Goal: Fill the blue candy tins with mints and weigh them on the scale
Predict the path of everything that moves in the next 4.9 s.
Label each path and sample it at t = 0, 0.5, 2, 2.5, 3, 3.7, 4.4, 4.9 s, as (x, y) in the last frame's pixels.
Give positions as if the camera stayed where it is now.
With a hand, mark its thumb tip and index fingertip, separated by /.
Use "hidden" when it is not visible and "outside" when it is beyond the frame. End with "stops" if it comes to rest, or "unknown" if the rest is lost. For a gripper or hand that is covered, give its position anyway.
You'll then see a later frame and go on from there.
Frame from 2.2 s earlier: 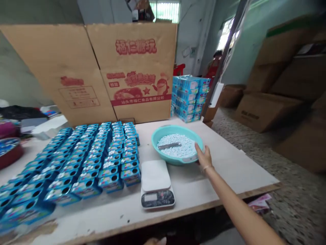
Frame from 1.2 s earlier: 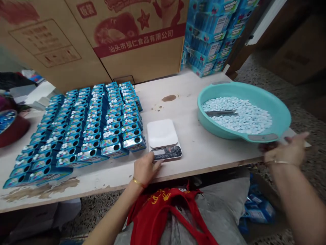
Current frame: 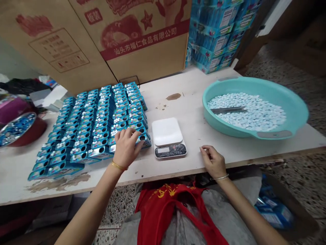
blue candy tin: (144, 142) (144, 142) (144, 142) (144, 142) (145, 135) (171, 121) (175, 114) (175, 114)
left hand: (143, 140)/(141, 135) (145, 142)/(144, 141) (144, 138)/(143, 139) (146, 139)/(145, 141) (145, 135)/(143, 137) (174, 124)/(172, 120) (156, 150)/(161, 148) (176, 128)/(166, 112)

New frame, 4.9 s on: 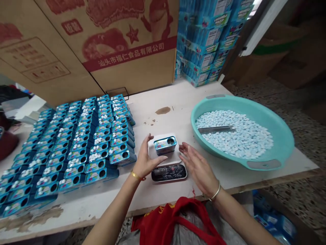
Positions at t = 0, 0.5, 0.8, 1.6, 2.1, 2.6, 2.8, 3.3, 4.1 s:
handful of white mints: hidden hidden (179, 150) (190, 169) (191, 175) (193, 181) (185, 169) (181, 159) (179, 163)
left hand: (164, 156)/(153, 137) (161, 147)/(170, 141) (158, 150)/(168, 141) (175, 166)/(176, 154) (201, 193)/(198, 188) (191, 179)/(191, 170) (170, 153)/(162, 134) (160, 152)/(166, 147) (164, 156)/(168, 153)
right hand: (189, 147)/(184, 144) (180, 143)/(179, 139) (181, 142)/(179, 137) (190, 164)/(187, 161) (196, 182)/(192, 180) (191, 173)/(188, 169) (185, 162)/(181, 160) (181, 149)/(177, 149) (174, 157)/(174, 158)

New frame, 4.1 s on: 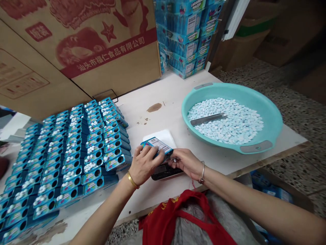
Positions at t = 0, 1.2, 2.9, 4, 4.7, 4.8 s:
blue candy tin: (158, 148) (152, 146) (138, 87) (141, 91) stops
blue candy tin: (118, 163) (118, 163) (118, 163) (161, 143) stops
handful of white mints: (175, 161) (174, 155) hidden (198, 182) (193, 172) (191, 169)
left hand: (159, 155)/(163, 152) (152, 154)/(159, 150) (134, 98)/(132, 89) (164, 147)/(161, 138) (143, 153)/(143, 148) (146, 153)/(145, 146)

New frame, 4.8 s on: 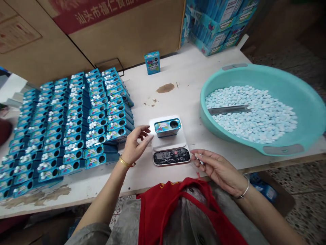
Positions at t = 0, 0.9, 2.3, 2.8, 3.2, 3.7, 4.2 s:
handful of white mints: (200, 160) hidden (204, 135) (207, 152) (206, 155) (207, 156) (204, 154)
left hand: (152, 136)/(150, 129) (145, 138)/(147, 136) (163, 132)/(161, 119) (150, 132)/(149, 121) (160, 134)/(156, 115) (153, 127)/(152, 116) (157, 129)/(157, 118)
right hand: (197, 154)/(192, 151) (186, 116)/(183, 113) (195, 123)/(192, 124) (202, 146)/(200, 145) (202, 146)/(199, 147) (202, 145)/(202, 148) (196, 138)/(197, 143)

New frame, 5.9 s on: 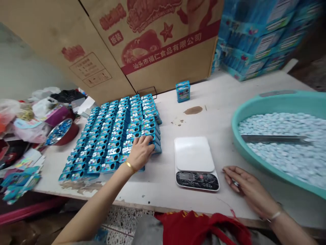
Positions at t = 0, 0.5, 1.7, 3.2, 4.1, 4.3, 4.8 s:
blue candy tin: (149, 145) (202, 145) (200, 138) hidden (195, 146) stops
handful of white mints: (236, 183) (238, 180) (236, 159) (285, 139) (239, 200) (238, 196) (234, 188)
left hand: (155, 149)/(153, 151) (205, 148)/(202, 146) (201, 144)/(198, 137) unknown
right hand: (223, 169)/(225, 175) (226, 165)/(228, 171) (241, 145)/(232, 149) (291, 132)/(290, 127) (234, 190)/(227, 183) (233, 198)/(226, 192) (230, 195)/(225, 187)

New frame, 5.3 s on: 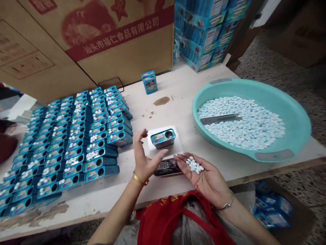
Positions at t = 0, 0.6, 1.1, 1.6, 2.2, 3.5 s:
handful of white mints: (194, 165) (193, 149) (192, 134) (205, 160) hidden hidden
left hand: (167, 152)/(149, 133) (153, 148)/(144, 136) (145, 147)/(142, 142) (142, 149)/(140, 144) (143, 149)/(141, 145) (146, 145)/(145, 141)
right hand: (191, 157)/(188, 155) (168, 134)/(162, 131) (183, 126)/(182, 129) (193, 147)/(191, 149) (164, 134)/(163, 131) (181, 144)/(182, 148)

